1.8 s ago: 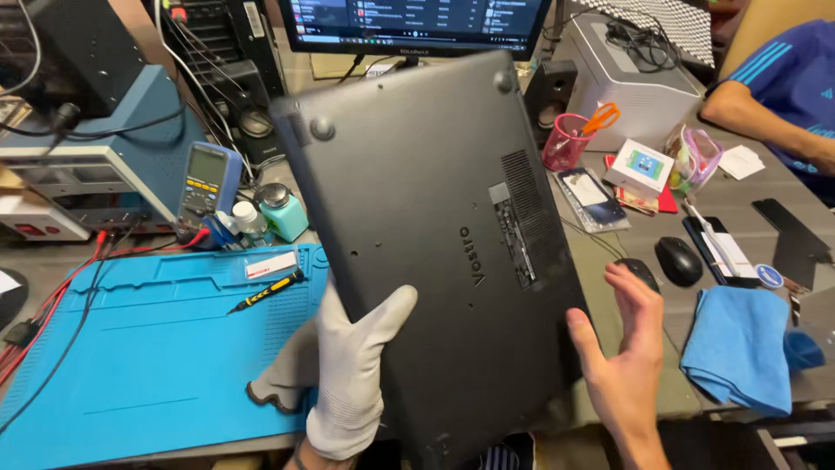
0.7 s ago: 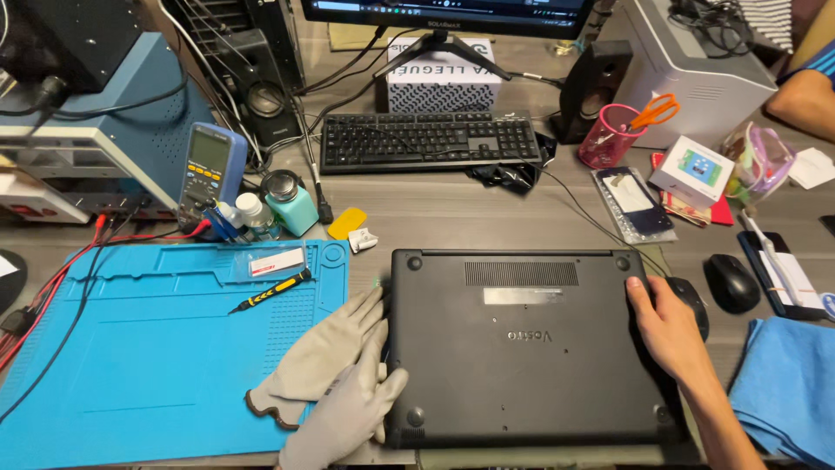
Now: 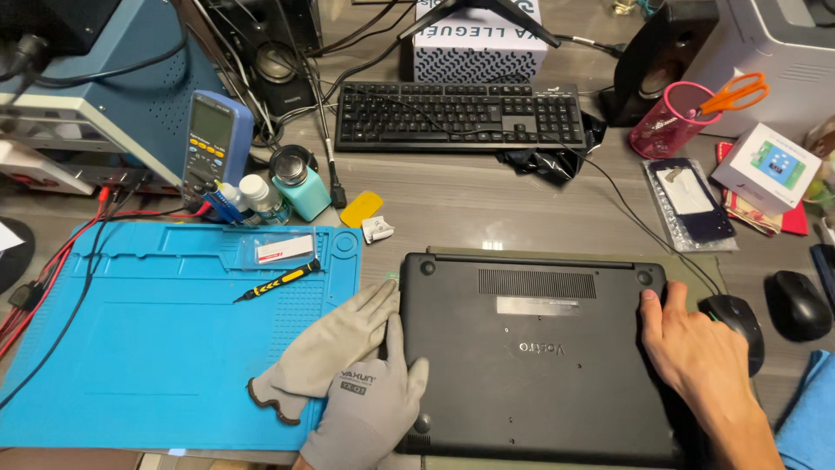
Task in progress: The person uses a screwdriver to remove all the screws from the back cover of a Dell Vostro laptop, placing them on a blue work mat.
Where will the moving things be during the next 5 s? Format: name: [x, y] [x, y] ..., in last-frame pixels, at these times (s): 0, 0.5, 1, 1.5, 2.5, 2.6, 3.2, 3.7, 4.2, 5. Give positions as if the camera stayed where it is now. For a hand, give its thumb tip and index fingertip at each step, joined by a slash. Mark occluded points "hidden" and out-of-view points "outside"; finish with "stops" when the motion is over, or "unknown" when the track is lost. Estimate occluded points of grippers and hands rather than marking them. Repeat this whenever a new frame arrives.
loose grey work glove: [326, 346] [341, 329] [304, 336] [135, 348] [137, 338] [128, 332] [121, 343] stops
black and yellow screwdriver: [279, 281] [279, 281] [279, 281] [273, 288] [388, 403] [442, 421] [585, 332] [547, 323] [519, 311] [527, 310]
left hand: [406, 366]/[394, 360] [338, 344]/[323, 319] [265, 378]/[259, 364] [105, 383]/[84, 337] [122, 373]/[103, 335] [174, 364]/[164, 323] [430, 329]/[443, 297] [413, 309]/[409, 308] [413, 310]/[419, 306] [416, 304]/[423, 304]
right hand: [650, 294]/[673, 316] [632, 290]/[669, 289] [426, 297]/[431, 287] [300, 293]/[303, 282] [411, 421]/[403, 421] [468, 437]/[462, 421] [575, 332]/[576, 328] [531, 322]/[544, 332] [498, 318]/[511, 316] [506, 322]/[517, 308]

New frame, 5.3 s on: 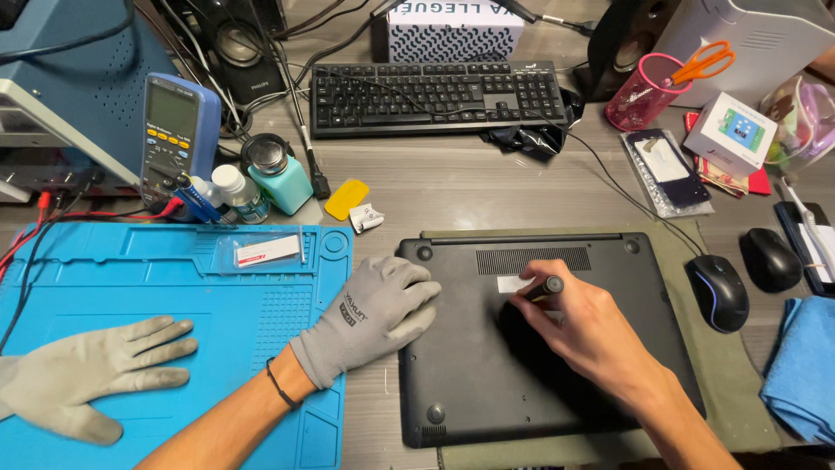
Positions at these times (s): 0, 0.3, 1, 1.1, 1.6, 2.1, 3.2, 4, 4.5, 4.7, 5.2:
black and yellow screwdriver: [541, 290] [531, 296] [539, 286] [539, 288] [540, 289] [534, 286] [558, 295] [534, 322] [460, 318] [494, 321] [605, 362]
left hand: [425, 296]/[433, 296] [446, 306]/[458, 293] [524, 310]/[525, 281] [511, 307]/[536, 291] [501, 297]/[508, 284] [513, 301]/[531, 279] [500, 314]/[491, 298] [339, 318]/[345, 317] [313, 289]/[325, 275] [301, 281]/[319, 257] [376, 366]/[410, 287]
right hand: [519, 311]/[527, 281] [522, 294]/[551, 291] [546, 306]/[537, 290] [537, 304]/[545, 290] [533, 308]/[537, 283] [519, 294]/[536, 277] [552, 301]/[565, 284] [538, 322]/[552, 307] [463, 320]/[473, 305] [495, 321]/[507, 308] [618, 365]/[624, 331]

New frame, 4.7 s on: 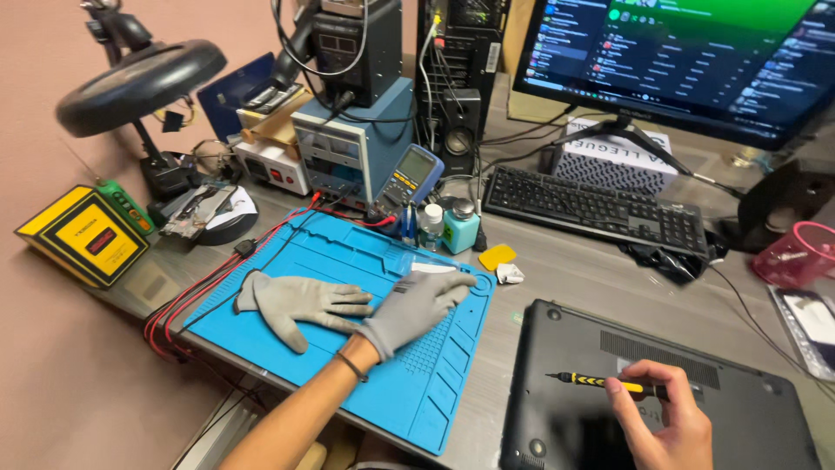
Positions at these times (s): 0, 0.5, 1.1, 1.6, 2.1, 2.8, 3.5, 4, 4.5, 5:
black and yellow screwdriver: [611, 384] outside [593, 296] [573, 279] [566, 281] [567, 278] [567, 281] [568, 281] [581, 284] [635, 334]
left hand: [464, 291]/[476, 283] [520, 356]/[553, 317] [531, 338]/[532, 334] [530, 333]/[527, 331] [526, 331]/[521, 331] [531, 304]/[534, 302] [529, 315]/[525, 312] [529, 315]/[525, 313] [527, 305]/[537, 295] [533, 301]/[539, 305]
right hand: [612, 384]/[627, 377] outside/[750, 460] [593, 295]/[609, 262] [567, 283]/[574, 247] [554, 281]/[574, 276] [560, 283]/[572, 268] [563, 294]/[572, 274] [565, 290]/[573, 271] [579, 284]/[594, 273] [643, 327]/[661, 323]

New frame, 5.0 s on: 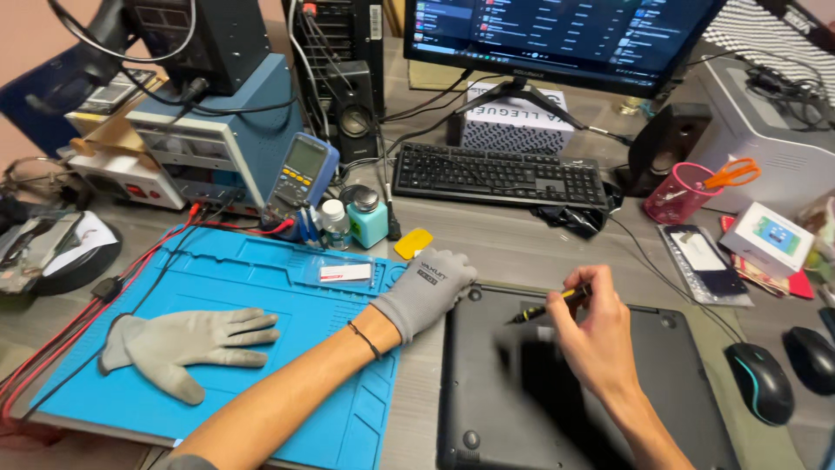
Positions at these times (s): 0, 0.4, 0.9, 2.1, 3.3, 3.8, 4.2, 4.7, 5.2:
black and yellow screwdriver: [548, 305] [734, 329] [716, 305] [703, 300] [715, 298] [706, 305] [711, 299] [712, 304] [723, 297]
left hand: [454, 285]/[460, 288] [468, 277]/[467, 289] [473, 298]/[468, 284] [475, 288]/[468, 284] [469, 280]/[459, 285] [465, 288]/[468, 295] [466, 285]/[470, 286] [473, 278]/[464, 282] [487, 288]/[465, 282]
right hand: [554, 297]/[570, 290] [742, 321]/[766, 312] [715, 299]/[736, 285] [702, 280]/[734, 290] [696, 294]/[727, 292] [703, 293]/[725, 292] [704, 296]/[727, 293] [719, 306]/[727, 296] [703, 305]/[719, 313]

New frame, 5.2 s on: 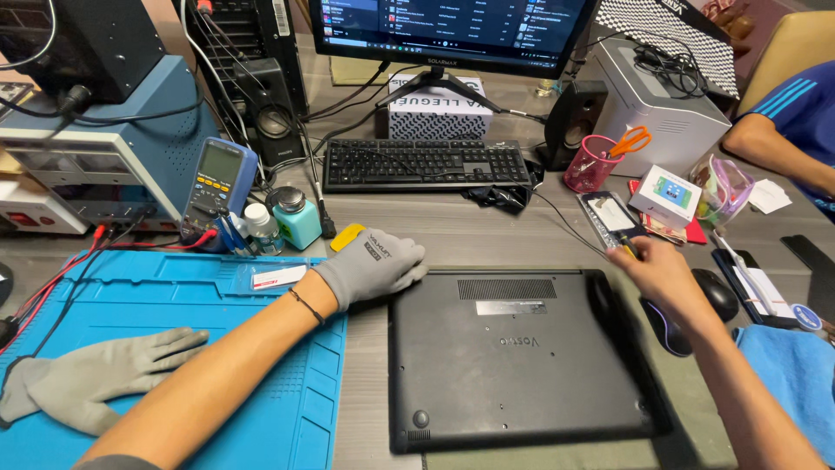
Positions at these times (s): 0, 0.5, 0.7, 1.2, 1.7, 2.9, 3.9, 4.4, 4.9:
black and yellow screwdriver: [628, 248] [603, 259] [594, 255] [597, 258] [587, 259] stops
left hand: [423, 270]/[401, 267] [401, 262]/[405, 268] [405, 263]/[405, 268] [403, 264]/[403, 269] [407, 266]/[394, 272] [409, 266]/[395, 272] [404, 263]/[404, 266] [360, 297]/[360, 297] [321, 295]/[324, 296]
right hand: [612, 258]/[626, 263] [604, 273]/[608, 264] [604, 277]/[613, 278] [599, 280]/[607, 278] [594, 270]/[607, 272] [596, 276]/[611, 276] [623, 282]/[609, 279] [614, 285]/[608, 278] [591, 271]/[605, 273]

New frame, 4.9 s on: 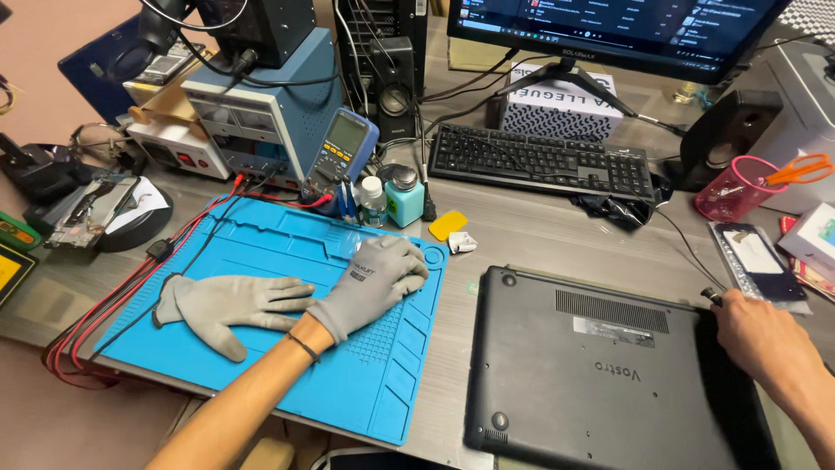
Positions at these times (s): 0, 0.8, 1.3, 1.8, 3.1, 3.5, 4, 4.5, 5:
black and yellow screwdriver: [714, 298] [717, 299] [706, 301] [554, 282] [617, 304] [712, 360] [725, 373] [718, 395] [708, 385]
left hand: [422, 277]/[424, 278] [427, 254]/[429, 256] [420, 259]/[423, 262] [416, 260]/[417, 261] [417, 280]/[411, 290] [415, 291]/[413, 294] [415, 313]/[418, 315] [430, 305]/[424, 310] [463, 389]/[455, 408]
right hand: [717, 312]/[735, 319] [720, 316]/[739, 325] [730, 323]/[731, 320] [550, 298]/[550, 283] [593, 300]/[587, 304] [729, 329]/[685, 330] [735, 358]/[719, 368] [722, 383]/[717, 391] [680, 366]/[725, 407]

